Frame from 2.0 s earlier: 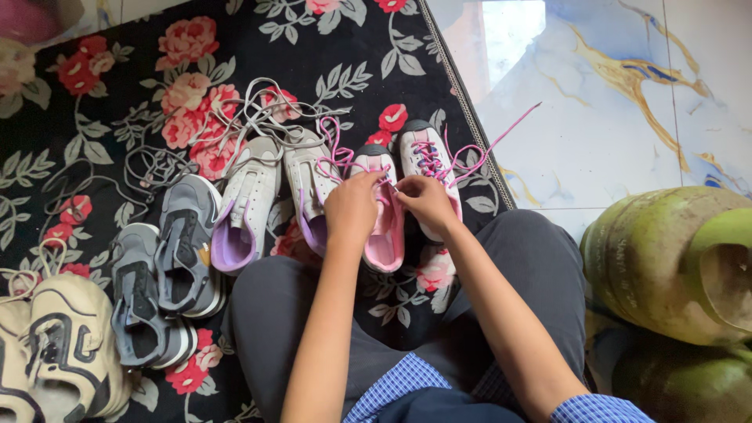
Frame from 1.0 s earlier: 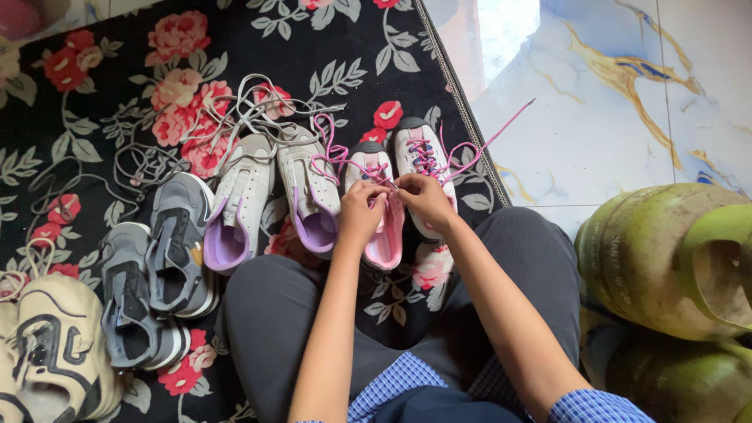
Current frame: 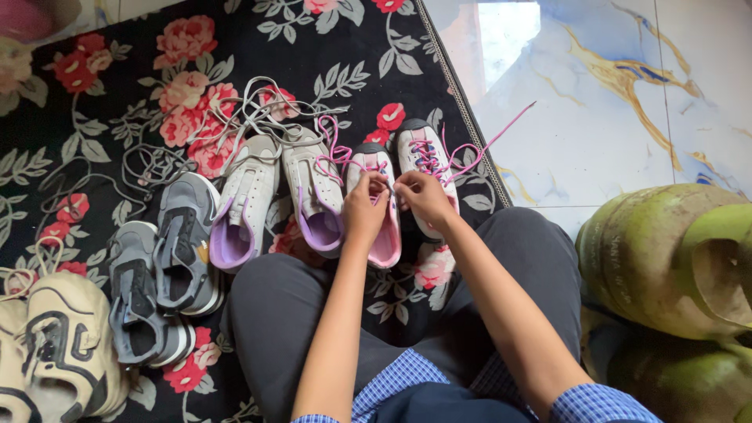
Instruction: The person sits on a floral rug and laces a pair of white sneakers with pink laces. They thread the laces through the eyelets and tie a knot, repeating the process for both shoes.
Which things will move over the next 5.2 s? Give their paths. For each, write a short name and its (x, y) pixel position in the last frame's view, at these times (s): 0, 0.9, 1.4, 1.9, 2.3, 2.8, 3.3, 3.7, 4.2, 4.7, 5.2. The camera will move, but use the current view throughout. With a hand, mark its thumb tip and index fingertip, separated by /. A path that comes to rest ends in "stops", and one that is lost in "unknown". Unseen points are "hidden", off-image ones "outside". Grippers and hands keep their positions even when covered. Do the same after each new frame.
pink shoelace: (364, 168) (373, 171) (352, 161) (373, 164) (372, 178) (373, 175) (373, 177) (373, 177) (375, 180) (377, 184) (384, 199)
left hand: (389, 192)/(384, 181) (401, 192)/(397, 170) (410, 167)/(407, 136) (370, 192)/(369, 175) (366, 211)/(361, 194) (360, 205)/(360, 193) (366, 209)/(364, 195) (367, 209)/(366, 195) (369, 210)/(369, 196) (367, 202)/(369, 198) (357, 137)/(360, 135)
right hand: (399, 185)/(397, 187) (419, 148)/(423, 154) (403, 173)/(400, 174) (432, 145)/(432, 141) (378, 199)/(375, 188) (381, 200)/(379, 190) (382, 197)/(382, 187) (378, 200)/(379, 192) (382, 201)/(382, 195) (380, 204)/(381, 198) (381, 211)/(380, 195)

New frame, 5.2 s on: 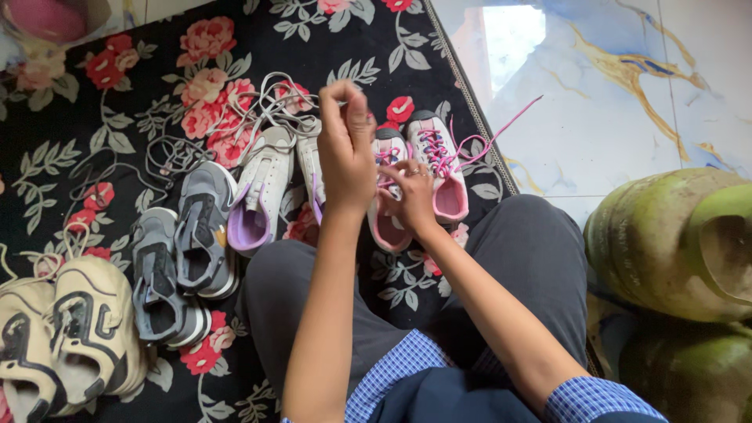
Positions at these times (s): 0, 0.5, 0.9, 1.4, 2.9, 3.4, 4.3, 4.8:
pink shoelace: (383, 161) (382, 164) (355, 142) (376, 163) (378, 163) (367, 155) (378, 167) (381, 167)
left hand: (357, 99)/(360, 101) (376, 185)/(370, 188) (412, 130)/(408, 140) (362, 164)/(355, 162) (404, 184)/(398, 179) (439, 136)/(438, 118) (376, 195)/(373, 190) (379, 195)/(376, 191)
right hand: (384, 193)/(383, 176) (384, 186)/(390, 183) (391, 185)/(395, 174) (399, 190)/(401, 180) (474, 124)/(465, 127) (455, 121)/(459, 117) (403, 168)/(405, 158) (386, 193)/(383, 185)

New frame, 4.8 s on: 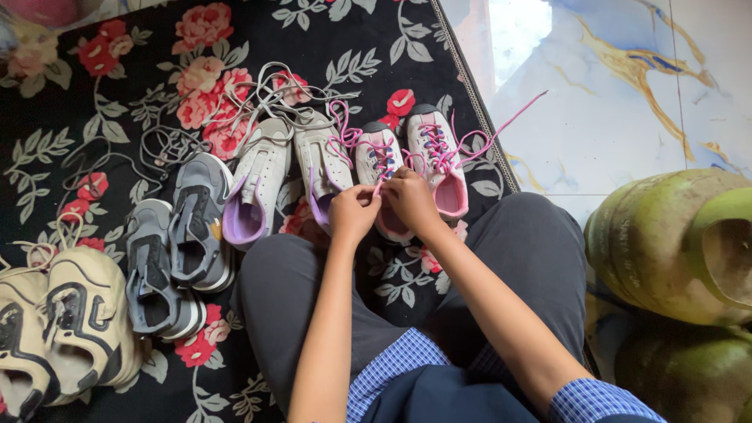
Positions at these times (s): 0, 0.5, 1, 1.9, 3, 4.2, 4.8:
pink shoelace: (381, 166) (375, 168) (380, 163) (365, 151) (394, 178) (378, 164) (380, 165)
left hand: (379, 195)/(376, 189) (362, 171)/(359, 170) (373, 181)/(361, 193) (401, 159)/(401, 159) (407, 75)/(412, 76) (388, 183)/(389, 183) (388, 189)/(384, 182)
right hand: (386, 192)/(383, 184) (387, 195)/(388, 169) (392, 190)/(402, 185) (398, 185)/(404, 176) (394, 187)/(401, 178) (389, 199)/(397, 180) (405, 189)/(403, 184)

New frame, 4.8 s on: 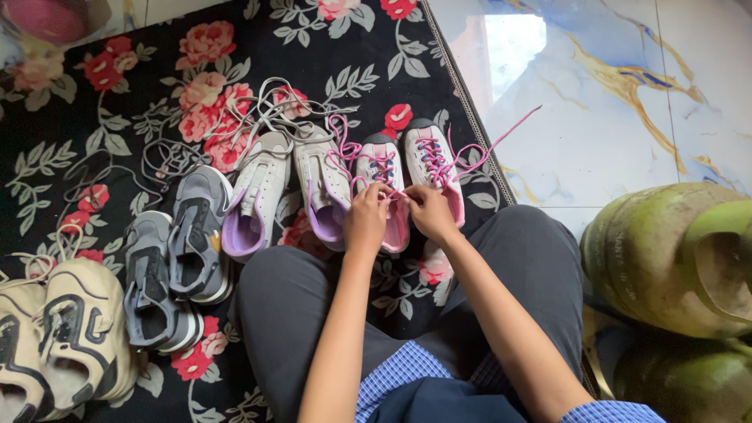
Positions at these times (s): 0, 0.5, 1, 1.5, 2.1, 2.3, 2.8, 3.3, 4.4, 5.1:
left hand: (388, 199)/(385, 192) (395, 203)/(387, 199) (401, 203)/(396, 198) (401, 196)/(396, 195) (411, 202)/(407, 196) (415, 175)/(408, 174) (373, 182)/(371, 161) (362, 138)/(364, 143) (340, 137)/(368, 130) (410, 199)/(404, 211)
right hand: (405, 199)/(404, 194) (408, 197)/(408, 192) (409, 195)/(411, 191) (410, 196)/(410, 188) (499, 124)/(512, 122) (472, 135)/(475, 128) (413, 192)/(406, 202) (397, 206)/(403, 204) (414, 192)/(421, 202) (396, 120)/(390, 131)

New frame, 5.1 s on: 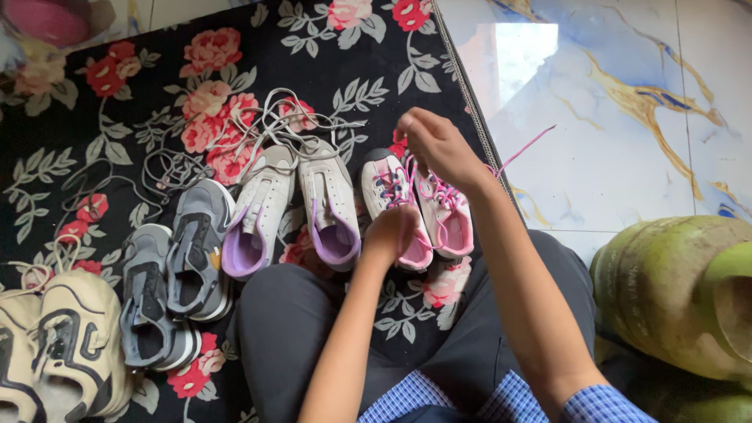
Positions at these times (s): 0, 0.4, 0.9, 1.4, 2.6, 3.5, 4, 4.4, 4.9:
pink shoelace: (395, 188) (384, 182) (381, 167) (385, 176) (383, 178) (391, 176) (391, 177) (391, 185) (392, 187)
left hand: (415, 208)/(408, 220) (390, 199)/(399, 205) (366, 110)/(361, 111) (379, 187)/(362, 182) (366, 184)/(363, 185) (391, 183)/(380, 176) (378, 173)/(361, 167) (384, 178)/(378, 170) (389, 180)/(384, 172)
right hand: (404, 133)/(397, 144) (396, 219)/(384, 212) (476, 27)/(472, 20) (391, 170)/(393, 165) (378, 189)/(377, 179) (391, 192)/(401, 185) (399, 191)/(402, 177) stops

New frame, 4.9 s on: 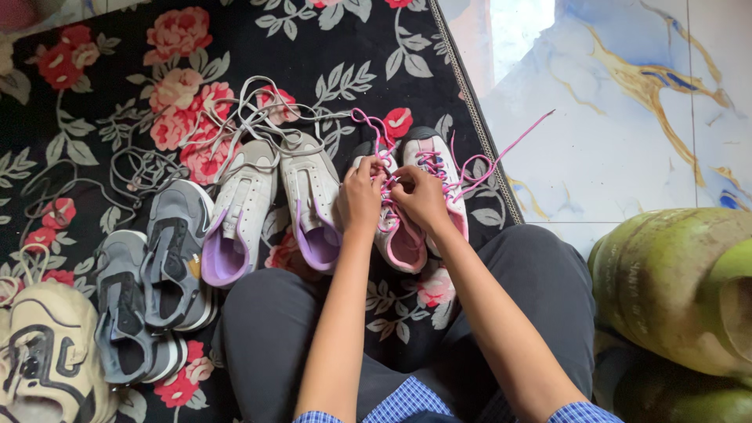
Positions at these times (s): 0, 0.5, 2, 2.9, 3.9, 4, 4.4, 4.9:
pink shoelace: (387, 182) (387, 180) (390, 181) (391, 185) (389, 187) (388, 187) (384, 190) (392, 205)
left hand: (384, 175)/(378, 166) (385, 185)/(381, 177) (382, 183)/(378, 162) (382, 186)/(361, 175) (370, 158)/(366, 158) (374, 160)/(357, 180) (368, 178)/(357, 170) (395, 139)/(401, 147)
right hand: (396, 187)/(395, 175) (398, 185)/(399, 183) (423, 160)/(424, 156) (438, 174)/(438, 182) (394, 190)/(404, 178) stops

